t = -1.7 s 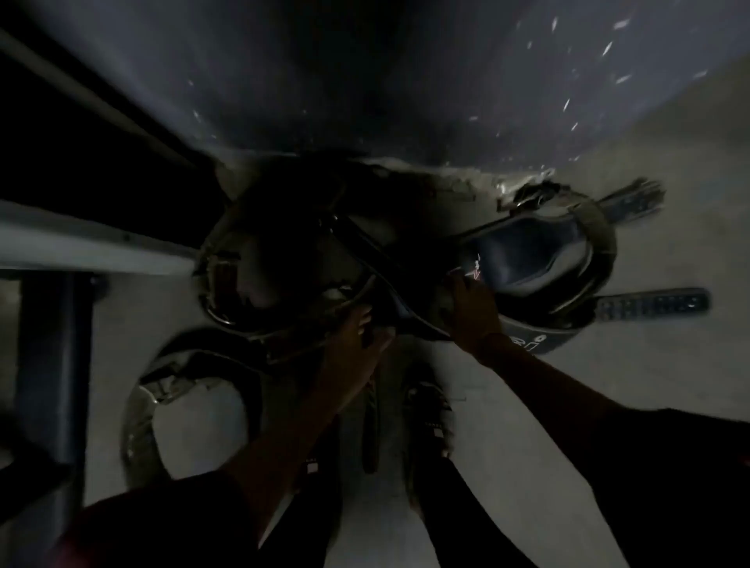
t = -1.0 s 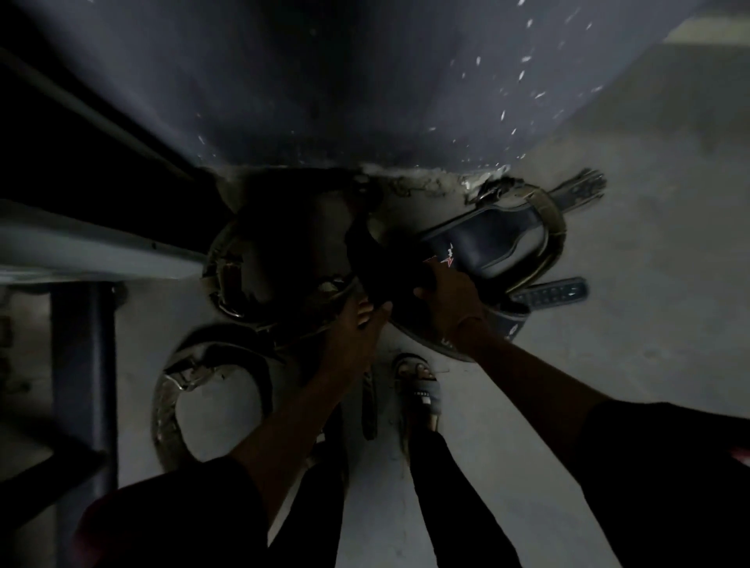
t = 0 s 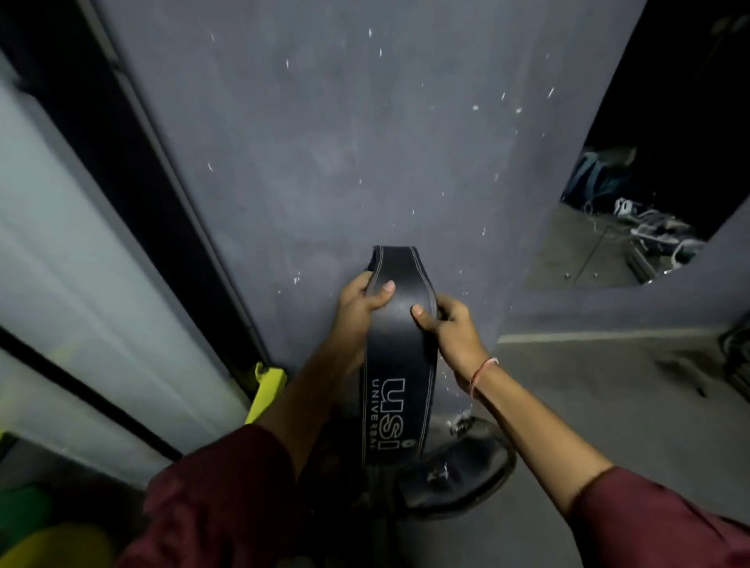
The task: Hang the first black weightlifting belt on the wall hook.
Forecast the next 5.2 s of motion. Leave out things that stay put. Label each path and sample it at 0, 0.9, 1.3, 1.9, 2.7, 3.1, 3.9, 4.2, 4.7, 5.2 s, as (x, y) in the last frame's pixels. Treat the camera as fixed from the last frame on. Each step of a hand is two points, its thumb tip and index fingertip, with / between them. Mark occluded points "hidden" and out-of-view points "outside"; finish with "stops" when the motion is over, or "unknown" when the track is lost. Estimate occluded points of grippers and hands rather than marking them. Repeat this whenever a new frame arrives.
black USI leather weightlifting belt: (397, 392) (373, 236) (367, 213) (388, 144) (394, 128) (410, 272) (385, 344) (372, 342) (374, 327) (399, 337)
left hand: (394, 290)/(399, 280) outside outside (384, 228)/(369, 208) (365, 200)/(375, 222) (372, 19)/(396, 12) outside outside outside (364, 70)/(377, 104)
right hand: (415, 307)/(410, 306) (392, 275)/(387, 261) (385, 328)/(383, 304) outside outside (410, 142)/(415, 146) (400, 181)/(409, 172) (402, 139)/(410, 127) outside outside

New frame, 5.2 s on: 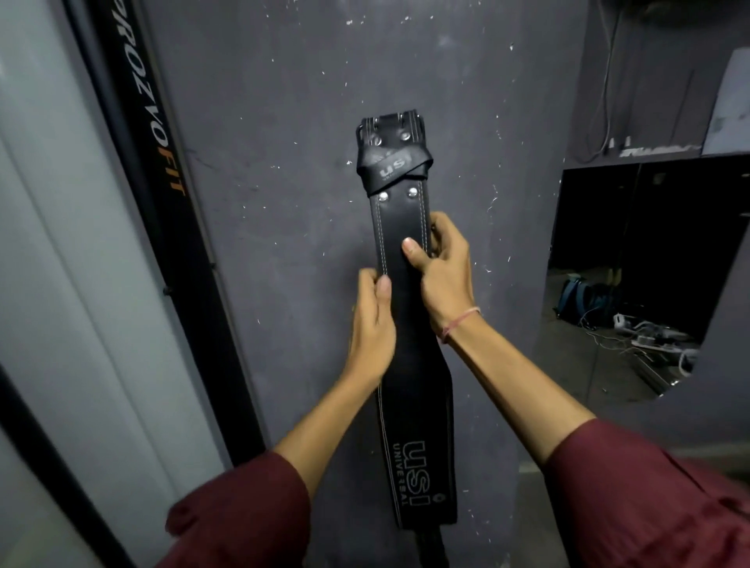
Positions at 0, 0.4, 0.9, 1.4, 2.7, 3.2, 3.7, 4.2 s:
black USI leather weightlifting belt: (420, 454) (407, 466) (401, 486) (413, 497) (385, 498) (373, 430) (423, 291) (476, 186)
left hand: (385, 282)/(393, 298) (384, 170)/(390, 177) (383, 186)/(385, 195) (386, 199)/(385, 202) (333, 192)/(339, 198) (337, 168)/(353, 169) (386, 97)/(396, 97) outside
right hand: (406, 245)/(408, 227) (394, 277)/(393, 255) (393, 300)/(390, 279) (412, 223)/(401, 235) (398, 227)/(386, 244) (397, 191)/(398, 177) (437, 107)/(431, 97) outside

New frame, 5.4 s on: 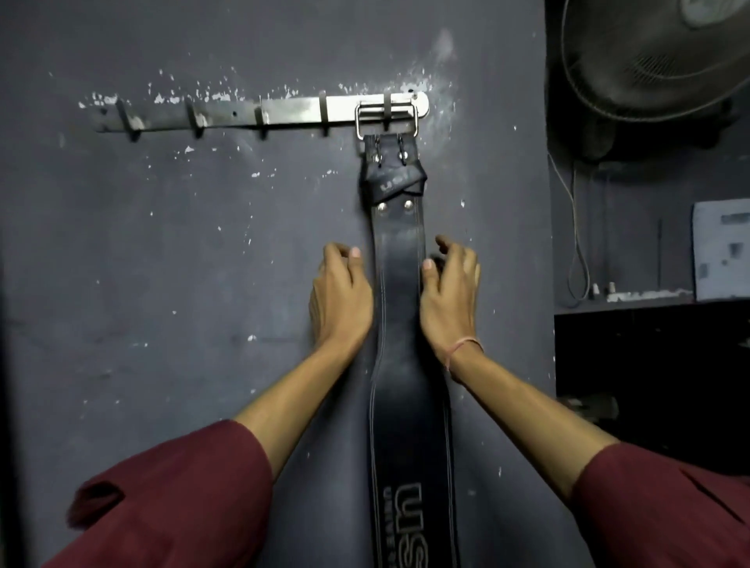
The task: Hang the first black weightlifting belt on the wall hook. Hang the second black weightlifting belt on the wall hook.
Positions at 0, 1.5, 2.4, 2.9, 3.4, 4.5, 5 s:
left hand: (356, 247)/(356, 261) outside outside outside outside outside outside
right hand: (428, 263)/(434, 242) outside outside outside outside outside unknown

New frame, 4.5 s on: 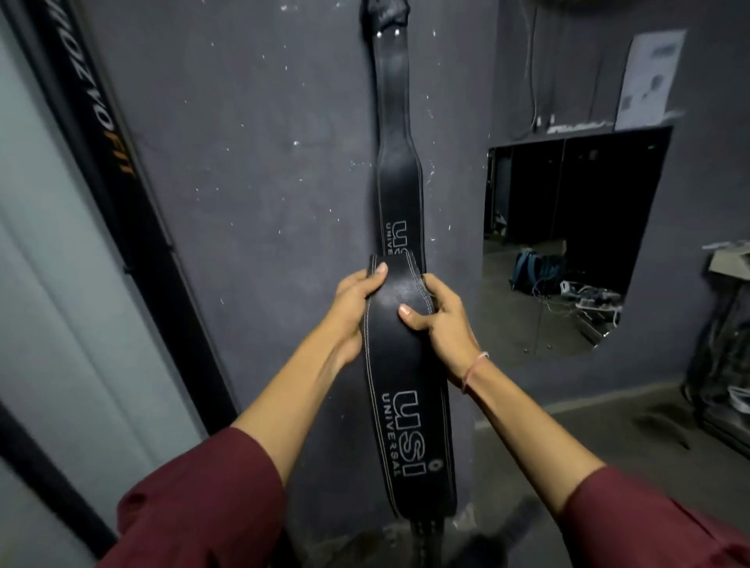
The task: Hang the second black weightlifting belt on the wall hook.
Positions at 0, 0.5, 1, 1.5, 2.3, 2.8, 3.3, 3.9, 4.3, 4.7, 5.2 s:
black USI leather weightlifting belt: (410, 416) (364, 362) (355, 351) (357, 346) (368, 279) (372, 283) (373, 304) (372, 313) (372, 356) (382, 410) (406, 480)
left hand: (390, 274)/(399, 279) (343, 214)/(353, 205) (318, 196)/(327, 195) (333, 189)/(342, 190) (375, 364)/(360, 348) (375, 314)/(359, 310) (343, 274)/(355, 292) (340, 174)/(340, 199) (324, 223)/(319, 268) (298, 187)/(361, 217) (353, 172)/(368, 189)
right hand: (401, 312)/(403, 285) (369, 378)/(371, 354) (363, 411)/(363, 388) (362, 388)/(363, 364) (360, 215)/(370, 195) (373, 218)/(383, 198) (371, 233)/(378, 216) (368, 442)/(371, 407) (361, 203)/(361, 201) (354, 304)/(358, 258) (381, 276)/(369, 266)

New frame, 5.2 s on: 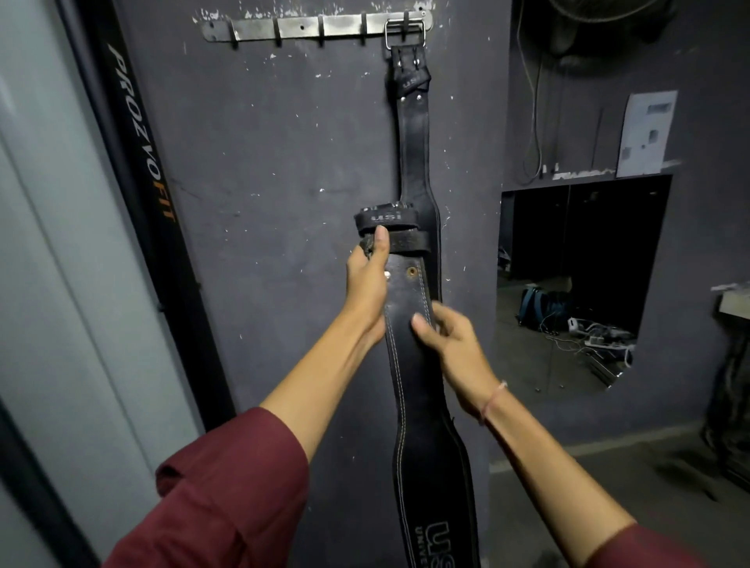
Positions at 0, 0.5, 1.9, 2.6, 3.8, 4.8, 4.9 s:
black USI leather weightlifting belt: (438, 533) (397, 540) (410, 567) (363, 528) (381, 242) (386, 268) (384, 282)
left hand: (387, 225)/(398, 238) (386, 226)/(401, 239) (358, 239)/(374, 254) (316, 230)/(333, 239) (338, 43)/(352, 61) (354, 85)/(349, 83) (360, 122)/(349, 111)
right hand: (411, 321)/(399, 311) (394, 338)/(397, 314) (381, 436)/(379, 403) (372, 227)/(366, 232) (389, 42)/(388, 64) (382, 77)/(384, 69) (381, 120)/(386, 100)

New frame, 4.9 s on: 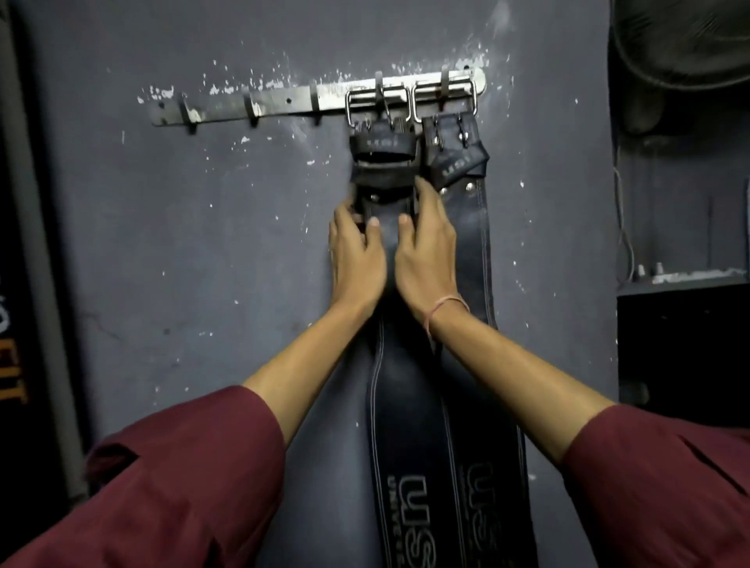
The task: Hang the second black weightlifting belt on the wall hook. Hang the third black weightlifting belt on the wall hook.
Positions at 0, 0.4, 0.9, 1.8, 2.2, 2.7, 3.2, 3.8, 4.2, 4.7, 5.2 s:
black USI leather weightlifting belt: (415, 504) (414, 523) stops
left hand: (372, 221)/(356, 205) (353, 421)/(359, 391) outside outside outside outside outside outside outside outside outside
right hand: (406, 217)/(416, 186) (415, 432)/(417, 393) outside outside outside outside outside outside outside outside outside

